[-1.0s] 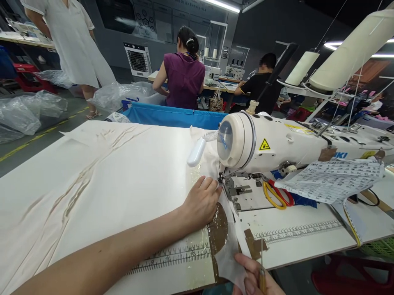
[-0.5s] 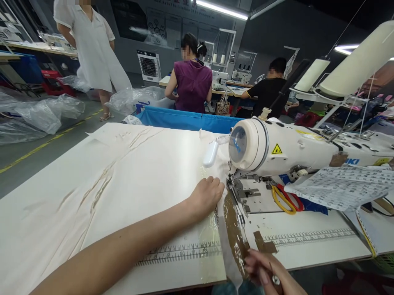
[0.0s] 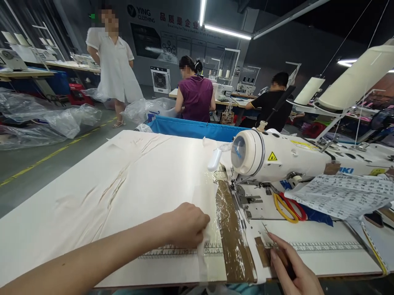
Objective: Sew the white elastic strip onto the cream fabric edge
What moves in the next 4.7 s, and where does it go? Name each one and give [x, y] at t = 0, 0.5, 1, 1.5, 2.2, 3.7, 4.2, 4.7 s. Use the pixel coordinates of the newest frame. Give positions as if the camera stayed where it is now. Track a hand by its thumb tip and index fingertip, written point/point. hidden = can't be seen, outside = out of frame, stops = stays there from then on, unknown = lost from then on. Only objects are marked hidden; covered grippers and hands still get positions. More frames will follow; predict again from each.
cream fabric piece: [201, 234] [111, 206] hidden hidden hidden hidden hidden hidden
cream fabric piece with elastic edge: [211, 149] [211, 149] [211, 149] [206, 146] [200, 157] [209, 149] [214, 153] hidden
brown-handled thread snips: [277, 249] [273, 242] [276, 220] [277, 220] [277, 222] [274, 213] stops
left hand: [199, 231]/[196, 234] [119, 152]/[125, 154] [184, 154]/[185, 152] [206, 160]/[208, 162] [192, 174]/[197, 170] [225, 165]/[221, 157] [223, 168]/[226, 163] unknown
right hand: [272, 250]/[267, 233] [274, 243]/[267, 228] [276, 221]/[272, 211] [277, 221]/[273, 213] [278, 223]/[273, 214] unknown

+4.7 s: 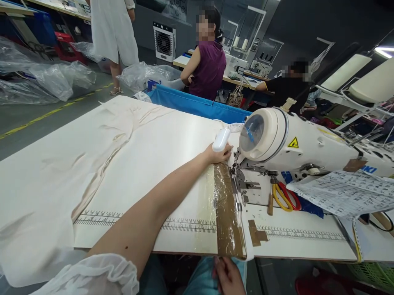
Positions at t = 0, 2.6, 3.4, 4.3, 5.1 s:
round sewing machine cover: [254, 134] hidden [266, 89] [266, 89] [252, 134]
right hand: [215, 255]/[213, 272] [264, 217]/[254, 207] [263, 217]/[254, 209] [298, 214]/[286, 197] [265, 153]/[252, 139]

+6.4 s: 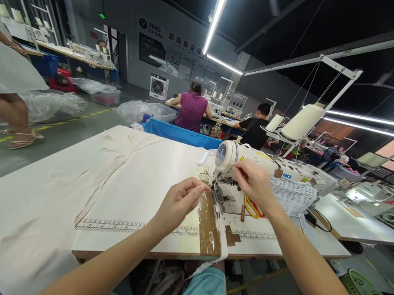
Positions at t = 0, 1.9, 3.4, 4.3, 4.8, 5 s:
left hand: [205, 185]/[209, 192] [208, 187]/[207, 188] [214, 170]/[213, 169] [209, 168]/[209, 174] [205, 181]/[208, 182] [205, 187]/[208, 188]
right hand: [234, 168]/[230, 171] [214, 136]/[216, 139] [243, 228]/[242, 226] [234, 229]/[232, 228] [234, 231]/[232, 229] [236, 236]/[233, 231]

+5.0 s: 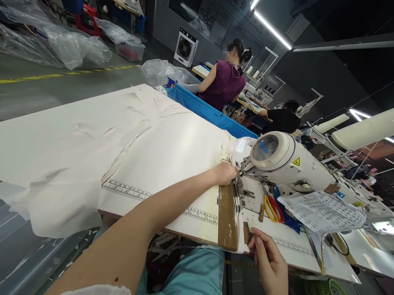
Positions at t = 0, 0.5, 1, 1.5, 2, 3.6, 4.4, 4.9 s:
red and yellow scissors: [272, 207] [272, 207] [272, 207] [272, 207] [272, 207] [284, 232] [266, 216] [291, 224]
left hand: [227, 175]/[229, 178] [214, 184]/[212, 189] [227, 224]/[223, 228] [223, 211]/[224, 209] [211, 193]/[210, 189] [231, 180]/[224, 184] [233, 178]/[225, 182] [227, 176]/[223, 178]
right hand: [257, 238]/[251, 230] [258, 238]/[251, 230] [249, 206]/[243, 198] [239, 193]/[235, 187] [236, 201]/[230, 205] [283, 233]/[281, 231] [261, 215]/[267, 222] unknown

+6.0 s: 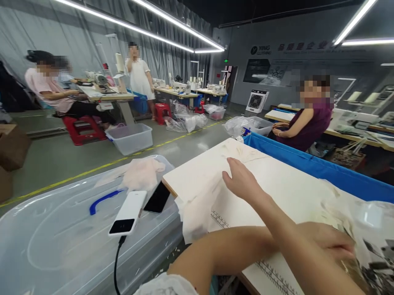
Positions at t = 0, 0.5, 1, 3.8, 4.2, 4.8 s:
left hand: [349, 256]/[343, 262] [354, 261]/[344, 258] [365, 265]/[350, 266] [379, 274]/[370, 278] [371, 271]/[369, 275] [372, 268]/[370, 274]
right hand: [225, 171]/[225, 161] [185, 202]/[179, 185] outside unknown

